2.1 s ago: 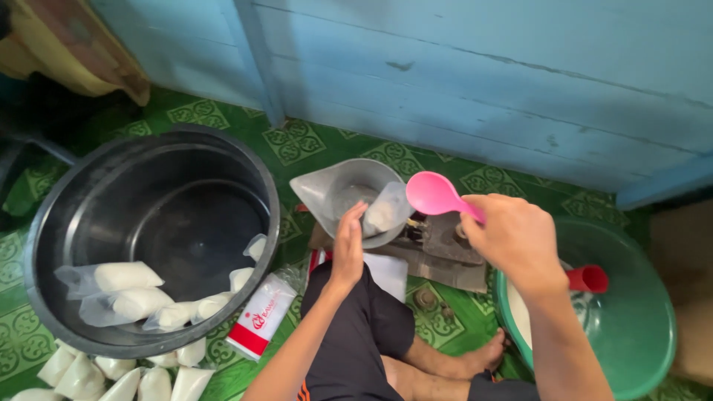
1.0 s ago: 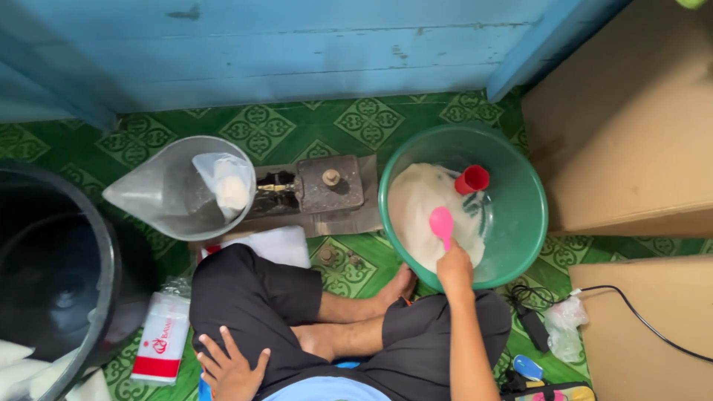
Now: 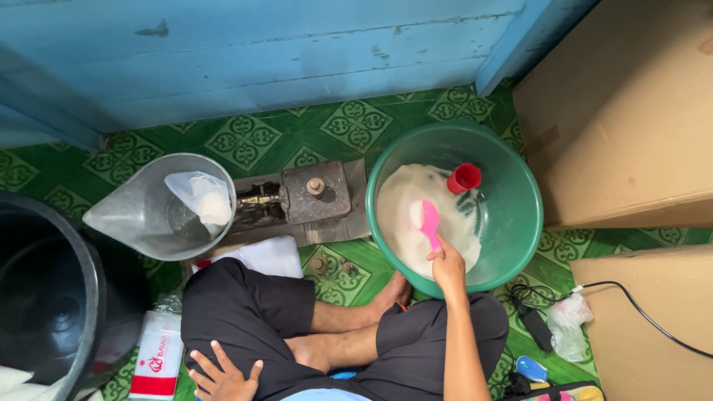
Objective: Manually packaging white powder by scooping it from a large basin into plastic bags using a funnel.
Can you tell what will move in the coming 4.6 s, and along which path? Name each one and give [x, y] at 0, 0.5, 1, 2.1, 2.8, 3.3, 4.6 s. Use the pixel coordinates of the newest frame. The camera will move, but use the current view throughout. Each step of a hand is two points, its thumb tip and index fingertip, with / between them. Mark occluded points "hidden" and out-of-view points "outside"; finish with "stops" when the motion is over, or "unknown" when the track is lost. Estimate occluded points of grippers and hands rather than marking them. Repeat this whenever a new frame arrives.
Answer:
pink plastic spoon: [430, 225] [422, 227] [422, 228] [418, 227] [289, 224] [208, 216] [156, 205]
left hand: [259, 360]/[211, 344] [258, 360]/[211, 343] [257, 358]/[210, 342] [257, 358]/[210, 341] [249, 351]/[229, 335] [149, 285]/[140, 261] [162, 251]/[153, 229]
right hand: [441, 253]/[435, 237] [428, 252]/[431, 246] [429, 254]/[432, 248] [426, 253]/[432, 242] [316, 246]/[316, 225] [234, 236]/[233, 210] [168, 210]/[179, 195]

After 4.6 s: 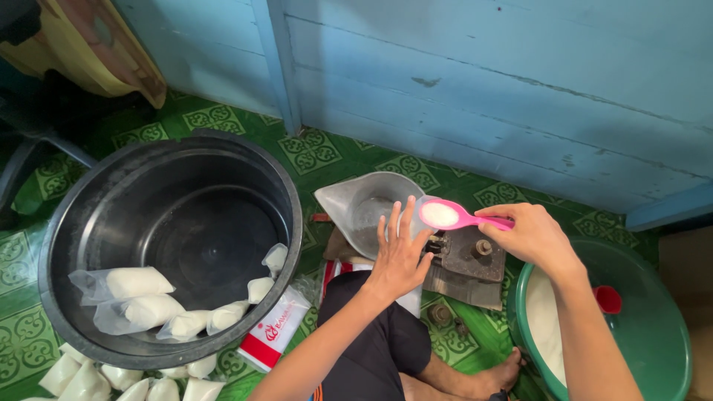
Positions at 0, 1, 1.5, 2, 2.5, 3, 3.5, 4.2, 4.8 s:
pink plastic spoon: [461, 218] [452, 219] [447, 220] [443, 223] [448, 217] [519, 235] [591, 316] [573, 360] [568, 359]
left hand: [428, 252]/[429, 232] [393, 200]/[407, 200] [395, 200]/[412, 201] [396, 201]/[415, 202] [403, 212]/[416, 202] [405, 345]/[391, 307] [359, 384]/[344, 341] [373, 375]/[353, 339] [387, 369]/[363, 335]
right hand: [483, 228]/[479, 217] [478, 228]/[473, 217] [470, 229]/[467, 218] [462, 234]/[460, 222] [470, 234]/[469, 225] [539, 263]/[540, 244] [598, 349]/[604, 333] [583, 359]/[585, 365] [563, 347]/[561, 343]

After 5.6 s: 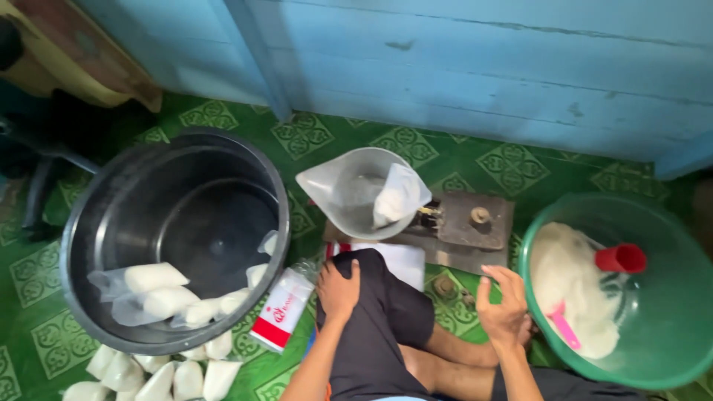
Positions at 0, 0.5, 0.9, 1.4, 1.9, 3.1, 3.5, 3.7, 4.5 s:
clear plastic bag of white powder: [398, 197] [395, 200] [384, 198] [378, 196] [398, 210] [480, 313] [484, 298] [475, 282] [467, 289]
left hand: [355, 263]/[332, 264] [351, 264]/[329, 262] [349, 261]/[327, 259] [349, 260]/[327, 257] [343, 268]/[328, 259] [488, 388]/[491, 318] [492, 387]/[484, 322] [482, 377]/[475, 309] [472, 368]/[459, 305]
right hand: [488, 281]/[487, 268] [408, 209]/[423, 186] [398, 200]/[398, 195] [386, 186]/[385, 181] [419, 196]/[421, 191] [545, 322]/[556, 325] [565, 317]/[564, 252] [609, 378]/[604, 265] [550, 319]/[545, 317]

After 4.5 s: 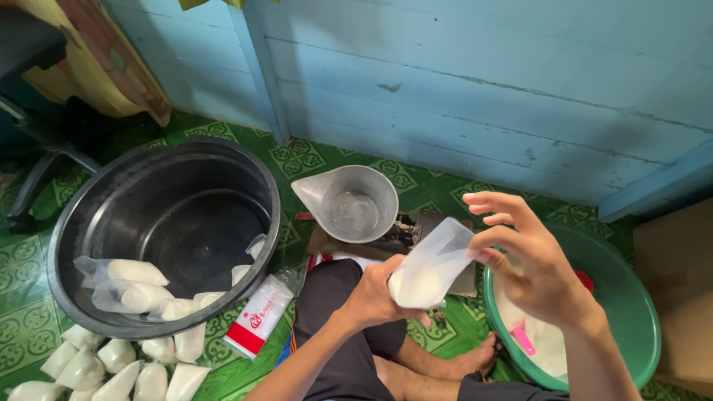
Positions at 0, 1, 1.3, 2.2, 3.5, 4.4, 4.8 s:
clear plastic bag of white powder: [429, 270] [433, 266] [437, 271] [432, 286] [381, 293] [369, 198] [371, 200]
left hand: [427, 324]/[420, 273] [445, 306]/[426, 245] [452, 294]/[439, 234] [430, 256]/[421, 250] [430, 243]/[426, 240] [380, 161]/[393, 142] [360, 177]/[375, 168]
right hand: [477, 257]/[473, 253] [431, 301]/[451, 298] [449, 303]/[447, 280] [456, 306]/[436, 281] [446, 282]/[455, 261] [385, 153]/[384, 178] [388, 178]/[386, 189]

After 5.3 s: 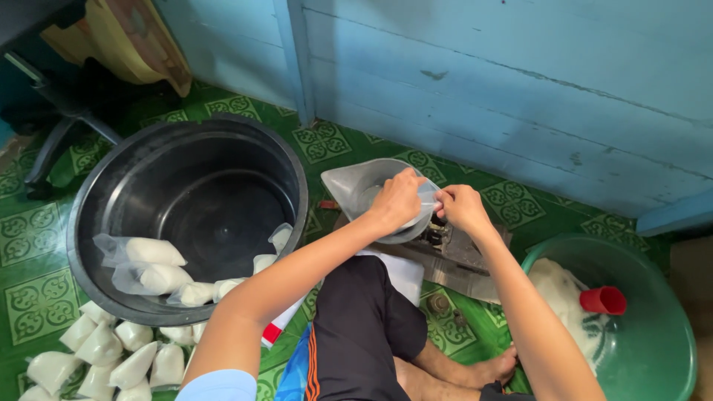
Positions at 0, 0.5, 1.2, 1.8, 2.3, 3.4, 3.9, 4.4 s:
pink plastic spoon: [555, 357] [555, 357] [555, 357] [555, 357] [555, 357] [591, 330] [557, 307] [575, 309]
clear plastic bag of white powder: [423, 204] [442, 205] [438, 202] [412, 208] stops
left hand: [408, 193]/[424, 181] [425, 203]/[436, 190] [428, 212]/[428, 212] [441, 253]/[438, 242] [427, 328]/[421, 325] [430, 326]/[427, 319] stops
right hand: [439, 196]/[435, 202] [463, 199]/[462, 203] [446, 189]/[446, 186] [474, 194]/[480, 184] [521, 301]/[520, 299] [596, 371]/[591, 366] [547, 338]/[551, 330] [572, 341]/[561, 337]

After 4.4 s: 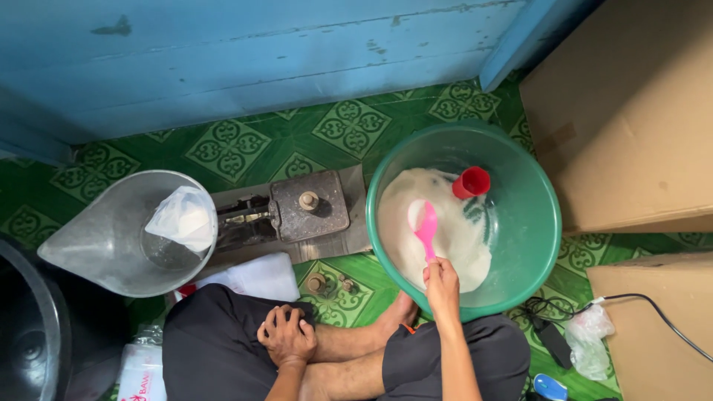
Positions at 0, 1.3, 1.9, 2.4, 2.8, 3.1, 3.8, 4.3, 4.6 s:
pink plastic spoon: [427, 228] [432, 235] [420, 225] [270, 230] [172, 234] [137, 233] [86, 243] [82, 241] [76, 244]
right hand: [433, 263]/[425, 262] [441, 265]/[436, 267] [452, 259]/[458, 248] [323, 246]/[320, 225] [229, 233]/[234, 211] [194, 228]/[205, 207] [147, 232]/[167, 215] [143, 228]/[167, 213] [135, 232]/[162, 214]

